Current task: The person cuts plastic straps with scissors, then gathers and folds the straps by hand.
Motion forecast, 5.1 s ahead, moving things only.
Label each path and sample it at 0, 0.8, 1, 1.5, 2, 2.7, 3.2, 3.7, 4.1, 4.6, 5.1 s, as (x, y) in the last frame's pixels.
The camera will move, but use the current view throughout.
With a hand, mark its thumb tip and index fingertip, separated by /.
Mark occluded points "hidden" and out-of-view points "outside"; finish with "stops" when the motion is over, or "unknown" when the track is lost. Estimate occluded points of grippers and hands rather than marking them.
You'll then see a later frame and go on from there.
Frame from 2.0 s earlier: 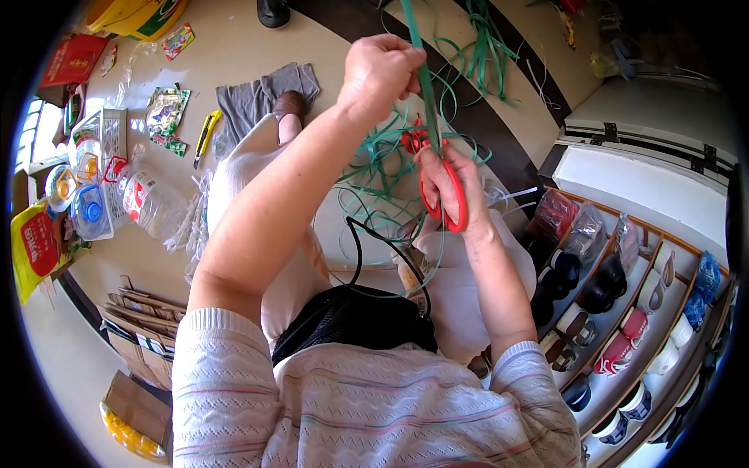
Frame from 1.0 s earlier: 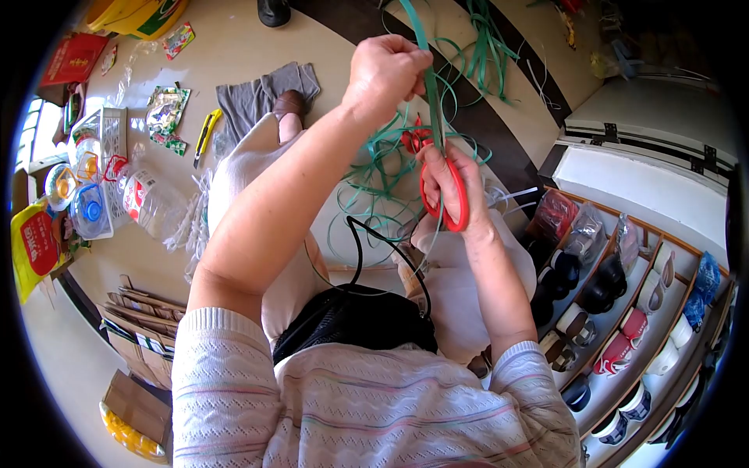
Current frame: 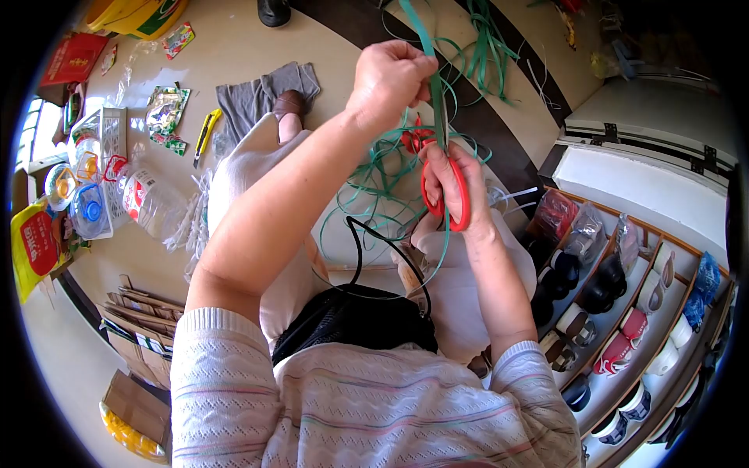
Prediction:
left hand: (437, 60)/(427, 69) (444, 62)/(433, 73) (441, 64)/(431, 73) (443, 68)/(433, 75) (441, 64)/(431, 73) (430, 48)/(421, 52) (443, 55)/(434, 57) (444, 60)/(436, 62) (451, 65)/(439, 73) (443, 50)/(431, 68) (444, 59)/(434, 73)

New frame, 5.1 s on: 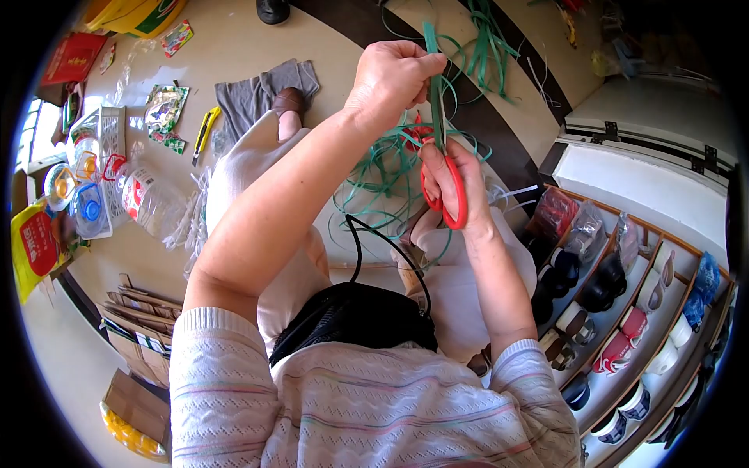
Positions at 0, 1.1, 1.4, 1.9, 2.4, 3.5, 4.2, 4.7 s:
red-handled scissors: (448, 164) (449, 163) (453, 163) (452, 163) (453, 161) (457, 156) (459, 146) (464, 147)
green plastic strap: (437, 97) (438, 99) (441, 102) (439, 102) (440, 103) (447, 124) (439, 159) (436, 156)
left hand: (444, 57)/(434, 70) (444, 61)/(431, 73) (445, 64)/(434, 76) (443, 64)/(434, 77) (443, 64)/(434, 74) (446, 81)/(440, 85) (447, 95)/(443, 99) (454, 102)/(447, 104)
right hand: (425, 148)/(421, 159) (430, 144)/(421, 157) (433, 144)/(424, 156) (432, 144)/(426, 157) (434, 142)/(426, 155) (436, 140)/(430, 153) (450, 127)/(436, 139) (446, 132)/(442, 144)

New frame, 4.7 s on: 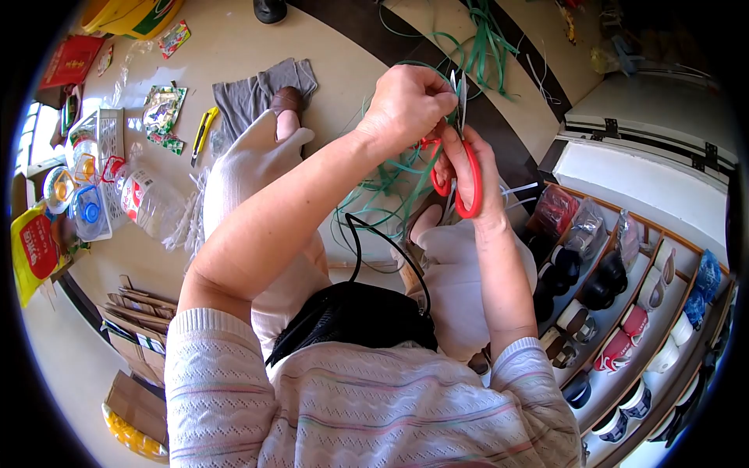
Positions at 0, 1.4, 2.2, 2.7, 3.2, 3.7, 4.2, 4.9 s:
red-handled scissors: (462, 145) (456, 152) (457, 146) (456, 147) (480, 154) (565, 259) (579, 401) (569, 396)
green plastic strap: (434, 154) (438, 156) (445, 111) (442, 103) (467, 123) (478, 178) (432, 165) (429, 139)
left hand: (452, 100)/(445, 102) (447, 91)/(440, 96) (444, 77)/(441, 82) (445, 62)/(442, 70) (463, 97)/(460, 98) (467, 127)/(463, 129) (419, 115)/(415, 116) (422, 99)/(421, 102)
right hand: (444, 130)/(440, 142) (445, 133)/(426, 145) (451, 128)/(431, 135) (453, 133)/(430, 136) (471, 135)/(452, 148) (550, 235)/(543, 242) (585, 387)/(590, 392) (574, 387)/(577, 389)

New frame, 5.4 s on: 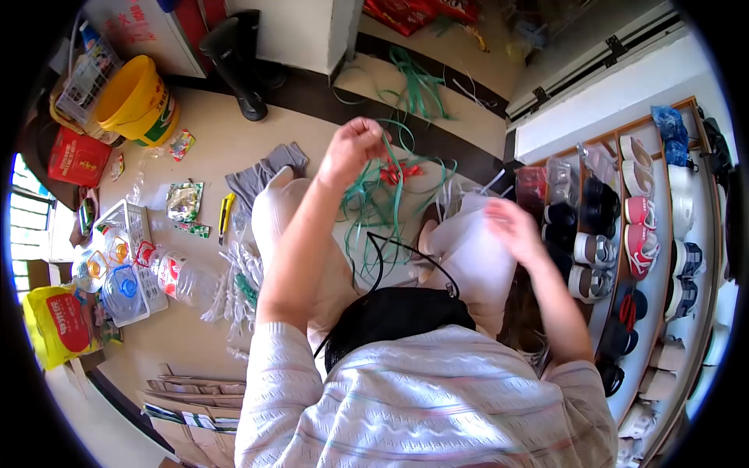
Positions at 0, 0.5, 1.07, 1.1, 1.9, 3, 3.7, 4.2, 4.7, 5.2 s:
green plastic strap: (389, 150) (381, 206) (586, 279) (596, 293) (653, 294) (595, 290) (599, 311) (491, 311) (567, 286) (565, 283)
left hand: (378, 128)/(380, 130) (296, 162)/(306, 156) (537, 293)/(538, 276) (550, 301)/(549, 284) (636, 269)/(647, 266) (676, 239)/(673, 226) (589, 319)/(573, 318) (537, 266)/(535, 260) (565, 280)/(574, 281) (554, 289)/(576, 289)
right hand: (485, 223)/(487, 202) (386, 230)/(379, 247) (647, 281)/(634, 265) (653, 300)/(642, 284) (666, 316)/(661, 319) (625, 260)/(584, 276) (686, 257)/(653, 244) (712, 300)/(714, 233) (566, 295)/(549, 287) (563, 293)/(570, 265)

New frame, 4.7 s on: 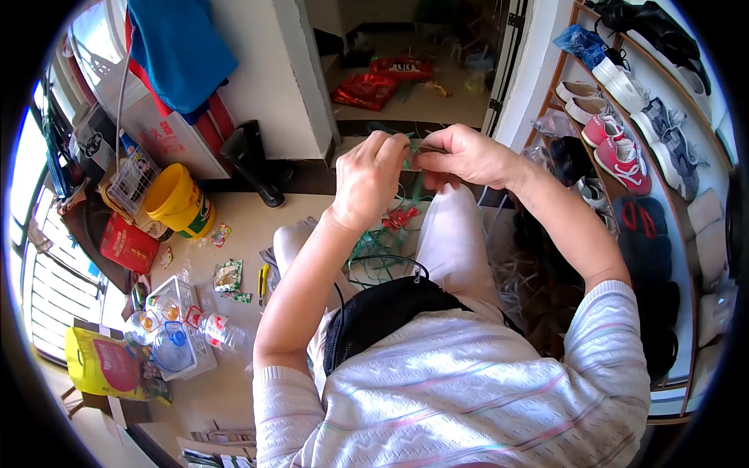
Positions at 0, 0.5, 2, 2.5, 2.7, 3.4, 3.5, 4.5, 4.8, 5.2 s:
green plastic strap: (414, 154) (422, 159) (385, 143) (442, 154) (446, 151) (388, 139) (394, 139) (410, 122) (460, 122) (394, 136)
left hand: (402, 149)/(404, 144) (409, 163)/(416, 150) (375, 130)/(385, 121) (441, 169)/(439, 160) (441, 171)/(446, 178) (351, 106)/(362, 119) (354, 104)/(367, 115) (349, 65)/(400, 79) (446, 164)/(447, 169) (425, 193)/(418, 189)
right hand: (418, 161)/(414, 169) (430, 168)/(433, 153) (394, 153)/(392, 154) (468, 66)/(452, 95) (481, 67)/(470, 99) (443, 138)/(432, 156) (431, 149)/(418, 164) (421, 139)/(425, 176) (487, 67)/(474, 97) (403, 151)/(420, 161)

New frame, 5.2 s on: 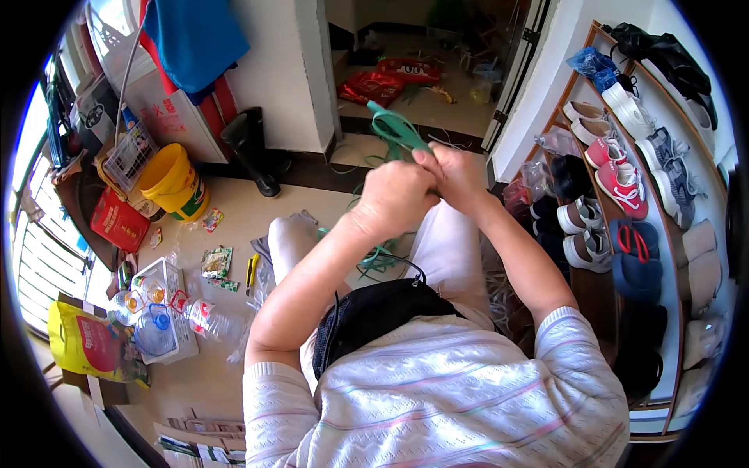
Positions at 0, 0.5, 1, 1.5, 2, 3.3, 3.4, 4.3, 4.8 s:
green plastic strap: (407, 137) (420, 157) (404, 132) (396, 144) (393, 204) (469, 135) (455, 144) (393, 152) (469, 14)
left hand: (433, 198)/(426, 193) (396, 193)/(396, 185) (369, 81)/(387, 98) (355, 63)/(395, 107) (409, 73)/(403, 130) (376, 96)/(389, 114) (363, 92)/(380, 112) outside/(394, 54) (458, 105)/(459, 94)
right hand: (415, 153)/(430, 165) (434, 193)/(442, 203) (394, 162)/(399, 180) (387, 172)/(394, 194) (379, 192)/(390, 200) (456, 103)/(431, 131) (447, 115)/(419, 144) (376, 151)/(358, 148) outside

